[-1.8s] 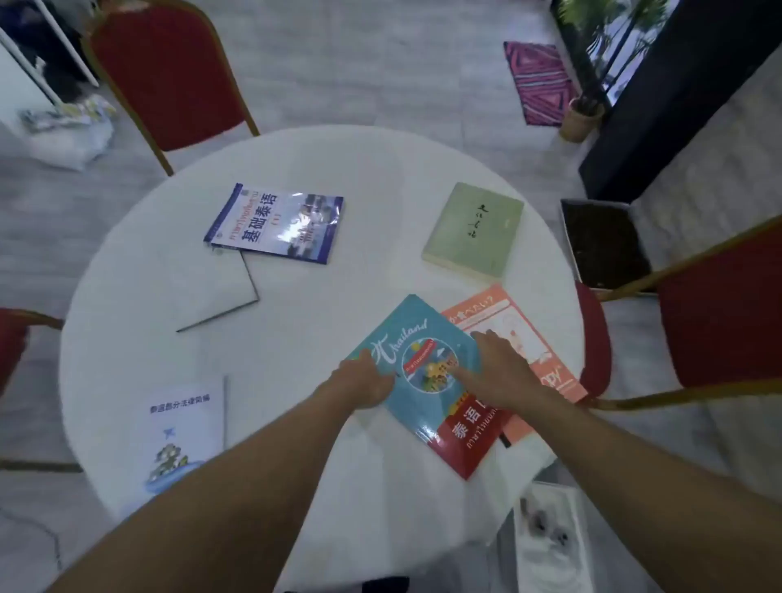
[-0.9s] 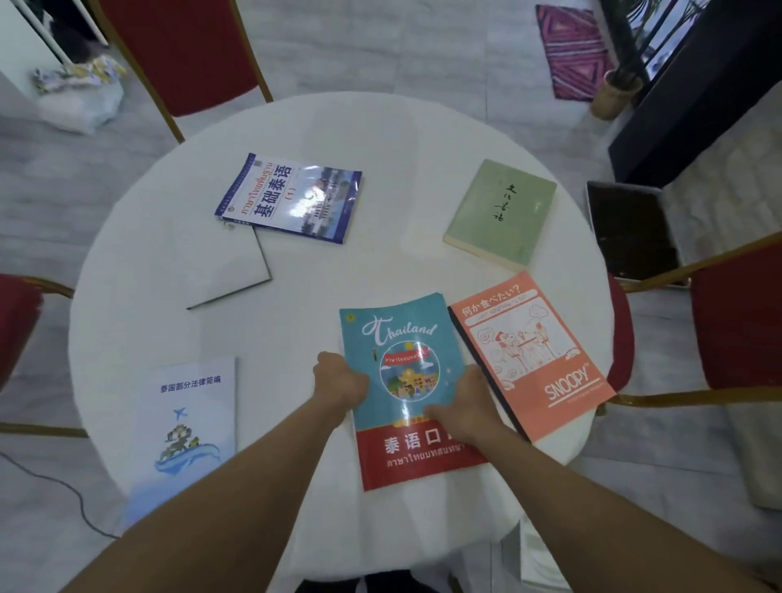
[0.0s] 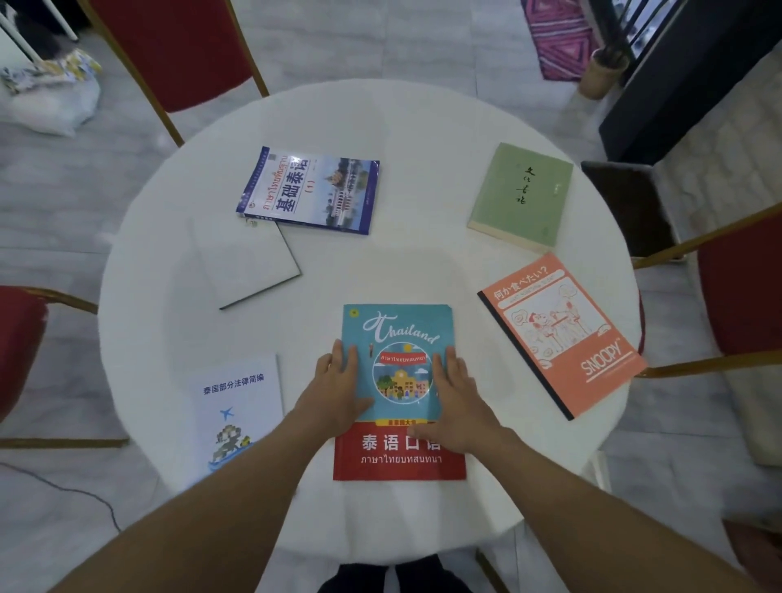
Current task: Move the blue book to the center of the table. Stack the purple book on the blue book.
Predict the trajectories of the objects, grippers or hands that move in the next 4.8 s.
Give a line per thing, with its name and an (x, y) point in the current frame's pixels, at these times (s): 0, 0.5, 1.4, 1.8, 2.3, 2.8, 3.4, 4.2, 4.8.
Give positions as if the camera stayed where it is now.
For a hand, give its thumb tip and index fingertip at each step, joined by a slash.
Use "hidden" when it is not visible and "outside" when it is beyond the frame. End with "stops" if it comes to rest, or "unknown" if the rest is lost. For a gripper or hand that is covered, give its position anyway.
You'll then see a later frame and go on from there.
purple and white Thai textbook: (310, 191) (310, 191) (310, 191) (310, 188) (315, 198) (365, 250) (400, 379) (398, 387) (401, 388)
left hand: (372, 394)/(351, 340) (374, 394)/(351, 339) (343, 228)/(313, 234) (335, 212)/(315, 229) (304, 219)/(291, 207) (320, 270)/(326, 259) (357, 386)/(343, 365) (354, 391)/(342, 387) (367, 399)/(347, 390)
right hand: (403, 426)/(437, 349) (408, 428)/(436, 349) (364, 271)/(400, 236) (361, 272)/(399, 238) (399, 254)/(404, 244) (422, 234)/(388, 270) (447, 391)/(453, 390) (437, 391)/(445, 350) (442, 391)/(447, 348)

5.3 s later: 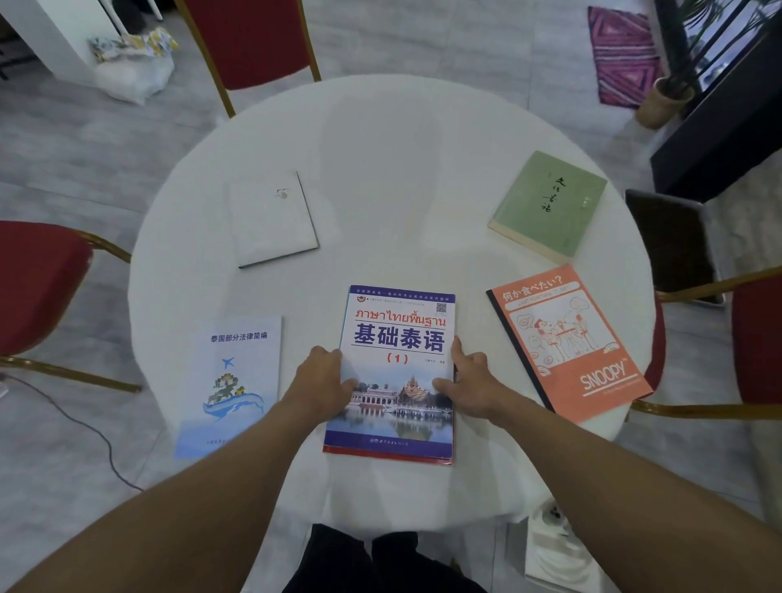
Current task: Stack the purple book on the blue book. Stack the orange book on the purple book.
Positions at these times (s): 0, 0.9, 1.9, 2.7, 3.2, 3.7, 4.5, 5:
purple and white Thai textbook: (395, 370) (394, 371) (375, 382) (375, 382) hidden hidden hidden hidden
orange Snoopy notebook: (567, 342) (567, 342) (547, 352) (430, 351) (393, 372) stops
left hand: (361, 378)/(343, 357) (369, 378)/(357, 330) (529, 354)/(514, 339) (390, 336)/(389, 319) (360, 360)/(346, 341) (365, 360)/(350, 344) stops
right hand: (433, 379)/(450, 335) (426, 374)/(442, 344) (545, 384)/(612, 364) (467, 371)/(481, 351) (437, 380)/(442, 341) (429, 385)/(445, 346) stops

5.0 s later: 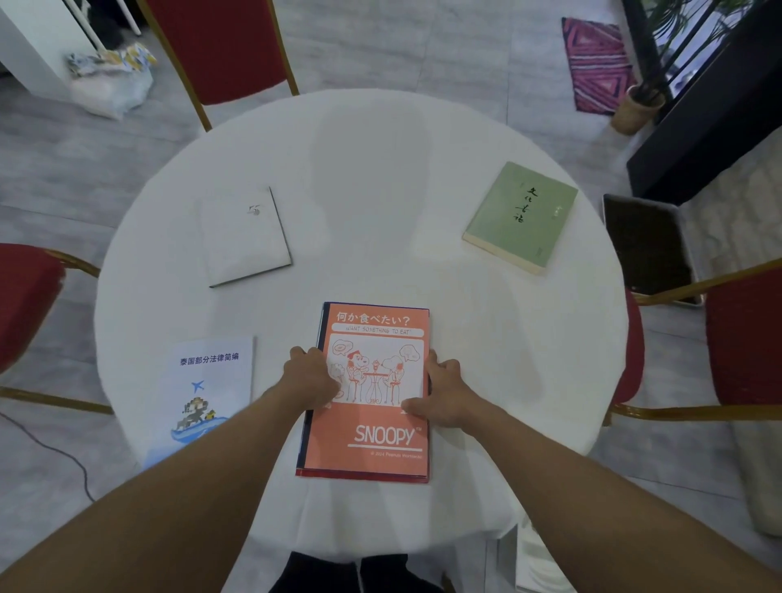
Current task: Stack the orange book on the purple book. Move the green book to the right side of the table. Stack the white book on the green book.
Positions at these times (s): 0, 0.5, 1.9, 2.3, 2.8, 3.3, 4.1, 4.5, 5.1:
green book with calligraphy: (522, 215) (522, 215) (522, 215) (522, 215) (522, 215) (522, 215) (461, 248) (458, 252) (491, 255)
left hand: (340, 380)/(321, 357) (341, 377)/(320, 360) (343, 359)/(324, 350) (344, 361)/(332, 342) (372, 313)/(361, 282) (464, 243)/(448, 228) (439, 262)/(424, 241) (407, 264)/(393, 238) (232, 270)/(213, 260)
right hand: (401, 402)/(418, 355) (394, 401)/(423, 349) (394, 404)/(427, 343) (397, 406)/(438, 339) (443, 340)/(476, 327) (527, 253)/(549, 257) (480, 266)/(504, 255) (470, 273)/(481, 249) (299, 262)/(317, 241)

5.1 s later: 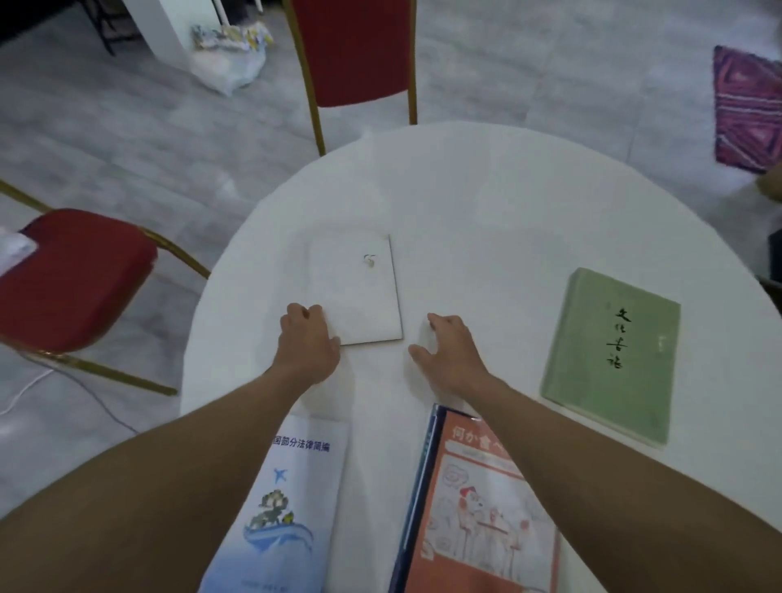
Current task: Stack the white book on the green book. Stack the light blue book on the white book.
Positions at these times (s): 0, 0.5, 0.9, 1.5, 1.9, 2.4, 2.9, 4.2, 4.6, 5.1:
white book with small emblem: (356, 289) (353, 294) (433, 291) (589, 342) (591, 345) (589, 341) (613, 335) stops
light blue illustrated booklet: (279, 507) (279, 507) (279, 507) (279, 507) (279, 507) (279, 507) (279, 507) (325, 402) (432, 377) (565, 365)
left hand: (335, 335)/(315, 316) (324, 319)/(316, 315) (401, 305)/(390, 286) (567, 354)/(556, 327) (582, 364)/(569, 347) (565, 368)/(551, 340) (422, 389)/(399, 352) (259, 370)/(263, 356) (392, 381)/(406, 354) (552, 356)/(564, 340)
right hand: (412, 344)/(432, 315) (378, 331)/(393, 316) (455, 320)/(461, 311) (638, 381)/(640, 372) (646, 382)/(672, 367) (644, 380)/(672, 369) (492, 386)/(508, 359) (349, 430)/(344, 429) (478, 407)/(472, 393) (632, 397)/(626, 372)

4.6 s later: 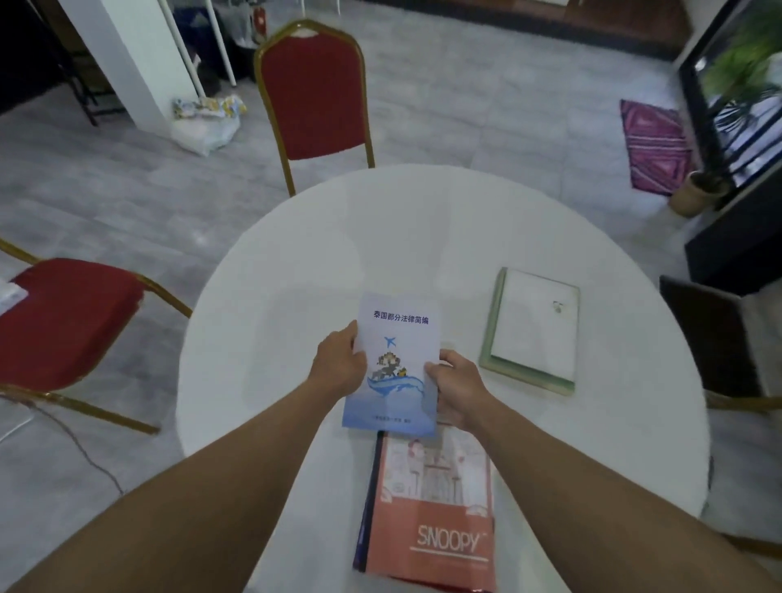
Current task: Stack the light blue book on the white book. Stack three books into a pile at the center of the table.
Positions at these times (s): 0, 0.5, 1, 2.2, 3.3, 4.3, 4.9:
teal and red Thailand book: hidden hidden hidden hidden hidden (487, 341) (477, 353)
purple and white Thai textbook: (477, 452) (477, 452) (477, 452) (477, 452) (367, 503) (481, 341) (470, 356)
orange Snoopy notebook: (434, 489) (434, 489) (434, 489) (434, 489) (437, 480) (466, 400) (457, 411)
light blue illustrated booklet: (395, 364) (499, 345) (522, 333) (578, 351) (586, 353) stops
left hand: (355, 351)/(366, 333) (478, 326)/(488, 315) (513, 317)/(506, 293) (513, 360)/(500, 331) (416, 419)/(385, 402) (440, 344)/(433, 326) (416, 381)/(419, 351)
right hand: (426, 370)/(421, 361) (543, 354)/(539, 337) (573, 339)/(568, 338) (578, 371)/(592, 357) (472, 443)/(489, 444) (502, 401)/(534, 377) (492, 420)/(514, 400)

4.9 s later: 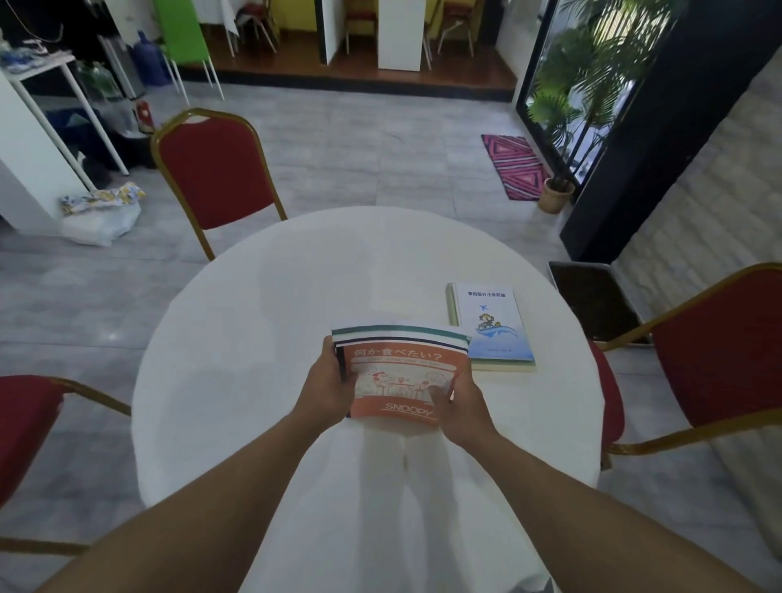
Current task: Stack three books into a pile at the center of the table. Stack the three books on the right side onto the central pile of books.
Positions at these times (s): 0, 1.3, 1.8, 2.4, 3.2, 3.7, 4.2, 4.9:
teal and red Thailand book: (401, 333) (401, 336) (401, 337) (401, 337) (380, 282) (373, 274) stops
orange Snoopy notebook: (398, 384) (400, 385) (400, 387) (401, 385) (388, 333) (378, 315) stops
left hand: (359, 367)/(355, 342) (350, 377)/(354, 352) (354, 380)/(357, 357) (356, 381)/(350, 358) (353, 327)/(349, 325) (346, 315)/(337, 312) (387, 300)/(375, 283) (473, 311)/(456, 318)
right hand: (427, 382)/(439, 362) (434, 391)/(439, 373) (435, 393)/(438, 379) (430, 395)/(436, 378) (418, 334)/(411, 323) (405, 321)/(411, 318) (435, 302)/(444, 290) (504, 319)/(509, 324)

